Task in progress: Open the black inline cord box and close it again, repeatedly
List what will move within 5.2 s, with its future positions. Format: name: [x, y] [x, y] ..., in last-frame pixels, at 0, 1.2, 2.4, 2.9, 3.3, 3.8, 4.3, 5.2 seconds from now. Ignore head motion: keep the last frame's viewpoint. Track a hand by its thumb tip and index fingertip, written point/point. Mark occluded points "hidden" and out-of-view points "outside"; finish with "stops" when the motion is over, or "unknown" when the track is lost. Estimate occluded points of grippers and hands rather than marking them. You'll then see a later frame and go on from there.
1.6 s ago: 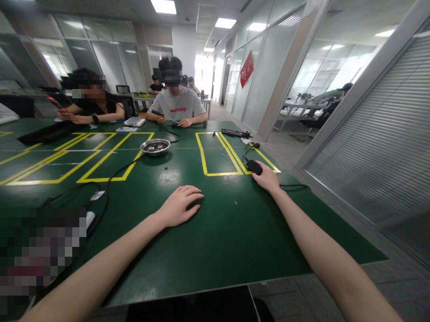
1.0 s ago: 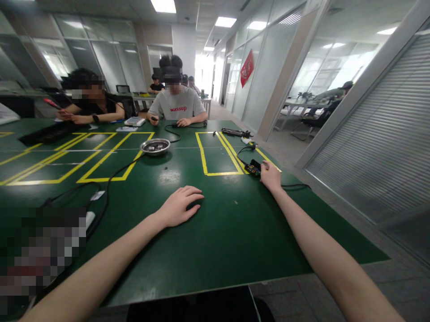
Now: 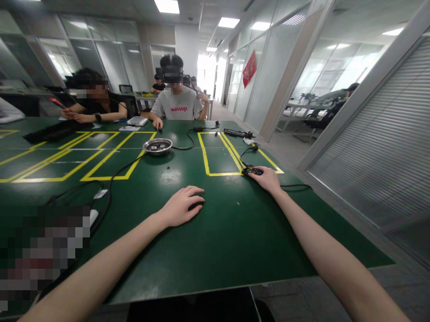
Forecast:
black power cord with inline circuit board: [256, 171] [216, 201] [200, 206] [200, 206] [202, 220] [200, 216] [200, 215] [200, 209]
black cord box base: [247, 172] [206, 223] [206, 223] [206, 223] [203, 221] [200, 220] [201, 219] [201, 213]
left hand: [201, 206]/[205, 204] [206, 217]/[206, 187] [201, 216]/[199, 203] [194, 196]/[181, 208] [199, 222]/[183, 224] [199, 225]/[190, 217] [197, 205]/[187, 213] [192, 193]/[184, 202]
right hand: [246, 173]/[250, 170] [224, 205]/[218, 200] [205, 209]/[203, 203] [206, 211]/[204, 205] [208, 226]/[207, 219] [206, 221]/[207, 217] [208, 210]/[203, 209] [208, 198]/[202, 191]

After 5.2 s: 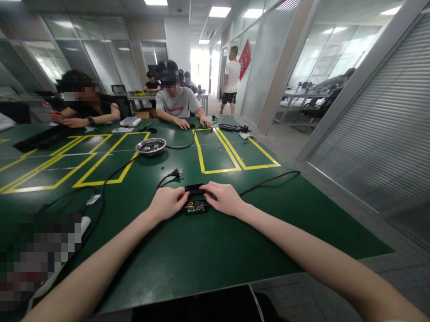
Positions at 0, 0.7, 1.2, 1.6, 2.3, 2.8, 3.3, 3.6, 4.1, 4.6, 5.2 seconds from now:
black cord box lid: [194, 190] [193, 192] [195, 200] [200, 205] stops
left hand: [187, 192]/[181, 202] [189, 198]/[188, 185] [197, 218]/[191, 200] [199, 216]/[193, 209] [199, 216]/[197, 205] [198, 214]/[196, 204] [200, 211]/[194, 206] [200, 213]/[194, 205] [201, 210]/[196, 204] [202, 212]/[197, 205] [204, 215]/[194, 208]
right hand: [204, 196]/[198, 189] [206, 197]/[200, 189] [207, 203]/[204, 198] [206, 214]/[208, 205] [209, 211]/[207, 204] [208, 210]/[205, 204] [208, 212]/[199, 201] [205, 212]/[198, 202] [200, 212]/[200, 203] [201, 215]/[200, 205] [202, 210]/[201, 203]

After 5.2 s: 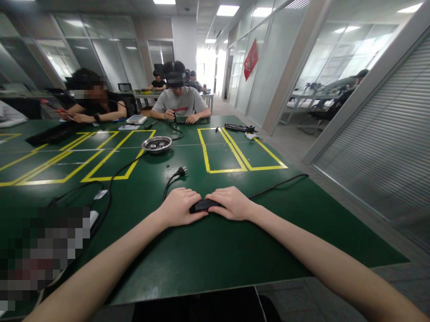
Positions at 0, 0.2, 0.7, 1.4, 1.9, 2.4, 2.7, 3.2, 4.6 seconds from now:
black power cord with inline circuit board: [204, 206] [207, 206] [202, 203] [206, 201] [207, 199] [256, 158] [272, 158] [264, 164] [272, 163]
black cord box lid: [204, 204] [207, 204] [202, 202] [207, 198] [207, 197] [256, 157] [272, 157] [263, 162] hidden
black cord box base: [204, 209] [208, 209] [203, 207] [206, 203] [207, 202] [254, 161] [269, 162] [262, 169] [205, 214]
left hand: [209, 214]/[198, 208] [208, 211]/[197, 208] [206, 207]/[196, 206] [204, 204]/[198, 201] [201, 199]/[202, 192] [202, 203]/[207, 192] [202, 203]/[206, 195] stops
right hand: [207, 209]/[205, 203] [208, 213]/[203, 201] [209, 208]/[200, 198] [208, 206]/[203, 196] [208, 205]/[199, 190] [253, 161]/[255, 154] [267, 159]/[272, 156] [259, 168]/[263, 160] [266, 163]/[273, 156]

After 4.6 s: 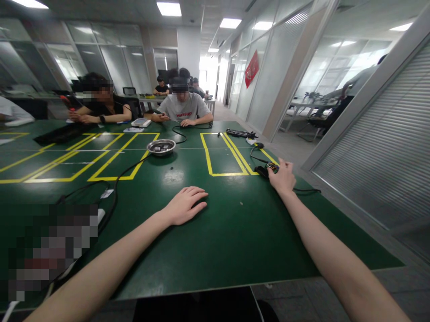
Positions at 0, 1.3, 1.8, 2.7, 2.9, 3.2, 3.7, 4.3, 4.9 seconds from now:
black power cord with inline circuit board: [271, 167] [211, 205] [202, 203] [200, 201] [200, 202] [200, 201] [199, 200] stops
left hand: [205, 203]/[208, 197] [207, 219]/[207, 202] [204, 215]/[204, 194] [197, 212]/[201, 192] [198, 213]/[199, 192] [199, 210]/[199, 192] [199, 208]/[200, 193] [199, 207]/[199, 192] [188, 197]/[193, 192]
right hand: [266, 167]/[273, 161] [226, 204]/[227, 197] [218, 198]/[223, 201] [215, 199]/[219, 201] [215, 200]/[218, 202] [214, 199]/[218, 201] [213, 197]/[215, 199] stops

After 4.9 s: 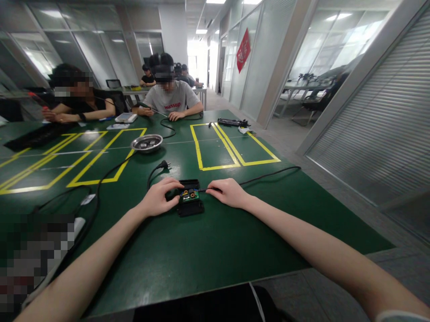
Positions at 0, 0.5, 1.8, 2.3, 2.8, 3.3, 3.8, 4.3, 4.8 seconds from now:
black power cord with inline circuit board: [189, 195] [189, 195] [191, 207] stops
black cord box lid: [189, 184] [189, 184] [189, 184] [189, 184] [189, 184] [189, 184] [188, 186] [191, 196] [189, 203]
left hand: [178, 195]/[184, 190] [175, 197]/[181, 191] [184, 194]/[174, 206] [187, 195]/[180, 203] [184, 190]/[179, 198] [186, 191]/[181, 199] [179, 185]/[178, 184] [187, 199]/[186, 192] [187, 197]/[186, 195]
right hand: [205, 192]/[207, 193] [206, 192]/[207, 193] [207, 199]/[215, 204] [205, 200]/[214, 205] [203, 194]/[213, 202] [201, 196]/[212, 204] [203, 193]/[199, 187] [204, 196]/[196, 190] [202, 205]/[196, 201]

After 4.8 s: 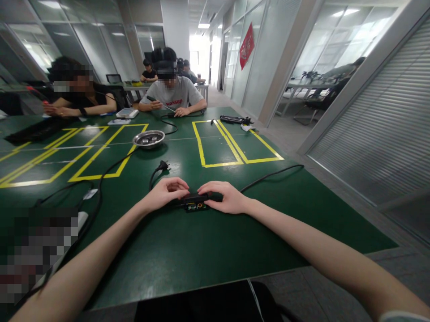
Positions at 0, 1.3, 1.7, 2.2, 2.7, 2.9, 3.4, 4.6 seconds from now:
black power cord with inline circuit board: [196, 206] [200, 205] [200, 206] [201, 201] [200, 200] [201, 199] [206, 202] [274, 144]
black cord box lid: [195, 199] [200, 202] [199, 205] [201, 199] [200, 198] [202, 197] [206, 201] [274, 142]
black cord box base: [196, 209] [200, 208] [200, 210] [201, 205] [200, 204] [201, 204] [207, 207] [272, 147]
left hand: [189, 194]/[188, 192] [198, 214]/[183, 209] [200, 216]/[186, 213] [198, 208]/[192, 204] [201, 207]/[198, 197] [200, 207]/[204, 188] [202, 210]/[197, 205] [200, 205]/[205, 195]
right hand: [205, 202]/[198, 198] [203, 217]/[197, 202] [203, 213]/[202, 206] [201, 208]/[202, 201] [200, 205]/[201, 197] [200, 196]/[203, 195] [203, 213]/[197, 195] [268, 149]/[276, 142]

